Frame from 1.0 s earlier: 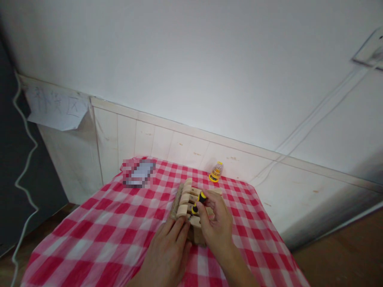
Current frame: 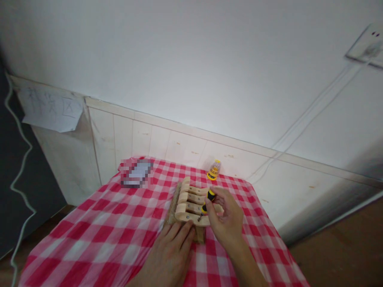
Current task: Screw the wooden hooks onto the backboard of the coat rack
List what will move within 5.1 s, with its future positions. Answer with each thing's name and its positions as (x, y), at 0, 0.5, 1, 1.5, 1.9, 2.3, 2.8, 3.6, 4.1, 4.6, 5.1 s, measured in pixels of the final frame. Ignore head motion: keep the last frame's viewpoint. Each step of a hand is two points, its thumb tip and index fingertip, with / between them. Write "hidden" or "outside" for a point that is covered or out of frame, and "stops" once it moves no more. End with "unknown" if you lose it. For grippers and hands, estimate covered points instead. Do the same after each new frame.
left hand: (186, 242)/(196, 230) (191, 243)/(199, 235) (219, 146)/(219, 154) (178, 210)/(179, 201) (178, 217)/(177, 214) stops
right hand: (209, 197)/(209, 189) (209, 200)/(207, 190) (211, 205)/(203, 194) (212, 209)/(206, 197) (212, 213)/(213, 196) (218, 214)/(217, 198) (215, 212)/(215, 198) (215, 211)/(216, 197) (213, 210)/(216, 198) (216, 212)/(217, 198) (214, 212)/(214, 197)

